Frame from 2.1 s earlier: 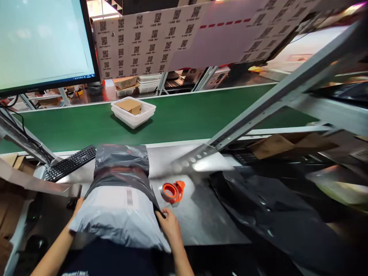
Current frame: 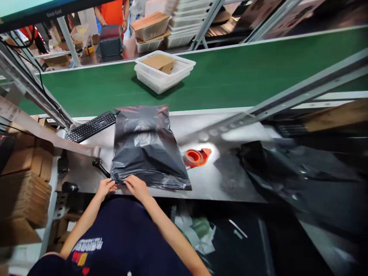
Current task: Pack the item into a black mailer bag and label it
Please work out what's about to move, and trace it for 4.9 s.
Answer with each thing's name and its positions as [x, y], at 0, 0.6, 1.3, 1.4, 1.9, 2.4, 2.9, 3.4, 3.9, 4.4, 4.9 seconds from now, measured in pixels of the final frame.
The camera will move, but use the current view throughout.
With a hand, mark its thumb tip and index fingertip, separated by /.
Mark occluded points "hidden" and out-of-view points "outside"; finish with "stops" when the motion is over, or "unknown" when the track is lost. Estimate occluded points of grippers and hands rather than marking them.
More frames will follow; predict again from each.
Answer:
left hand: [118, 182]/[116, 184] [121, 184]/[120, 185] [126, 182]/[126, 186] [126, 184]/[125, 187] [118, 195]/[113, 202] [110, 177]/[110, 167] [112, 178]/[123, 172] [116, 167]/[118, 167] unknown
right hand: [126, 181]/[123, 182] [175, 182]/[170, 185] [130, 173]/[130, 177] [159, 172]/[154, 178] unknown

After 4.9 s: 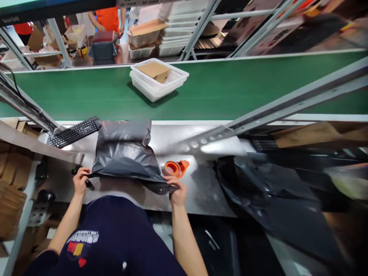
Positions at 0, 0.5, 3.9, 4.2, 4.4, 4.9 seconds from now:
black mailer bag: [125, 155] [125, 152] [110, 148] stops
white shipping label: hidden hidden hidden hidden [134, 146] [131, 138]
left hand: [88, 175]/[88, 176] [86, 166]/[86, 169] unknown
right hand: [169, 182]/[167, 184] [171, 168]/[170, 171] unknown

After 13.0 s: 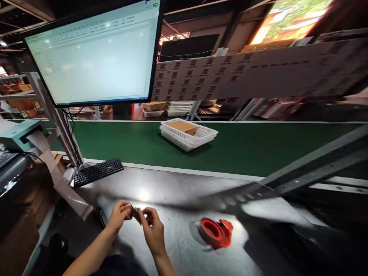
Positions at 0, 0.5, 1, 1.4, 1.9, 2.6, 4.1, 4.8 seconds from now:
cardboard scrap with barcode sticker: [135, 213] [140, 218] [143, 222] [142, 217] [141, 227] [140, 224] [144, 227] [136, 222]
left hand: [133, 208]/[130, 206] [133, 210]/[133, 197] [143, 221]/[140, 218] [140, 214]/[140, 217] [129, 217]/[133, 217] [138, 227]/[139, 222] [142, 236]/[139, 211] [134, 228]/[131, 216]
right hand: [140, 209]/[142, 213] [144, 201]/[147, 203] [146, 204]/[149, 207] [147, 228]/[139, 214] [147, 238]/[140, 241] [149, 246]/[139, 246] [144, 227]/[145, 212] [139, 230]/[141, 214]

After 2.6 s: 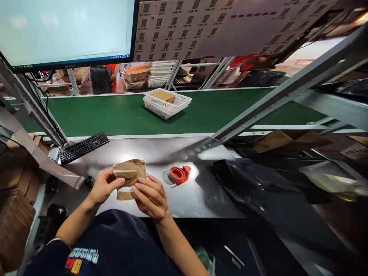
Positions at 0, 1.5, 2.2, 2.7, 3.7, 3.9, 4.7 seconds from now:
cardboard scrap with barcode sticker: [129, 177] [132, 179] [125, 177] [126, 182] [119, 178] [118, 179] [121, 181]
left hand: [127, 180]/[128, 177] [131, 186]/[127, 169] [124, 182]/[121, 175] [126, 193]/[125, 180] [119, 172]/[109, 176] [119, 173]/[109, 177] [116, 173]/[106, 183]
right hand: [137, 191]/[129, 192] [132, 179]/[132, 169] [128, 182]/[129, 171] [128, 182]/[129, 177] [137, 177]/[131, 162] [129, 179]/[127, 167] [133, 176]/[133, 177]

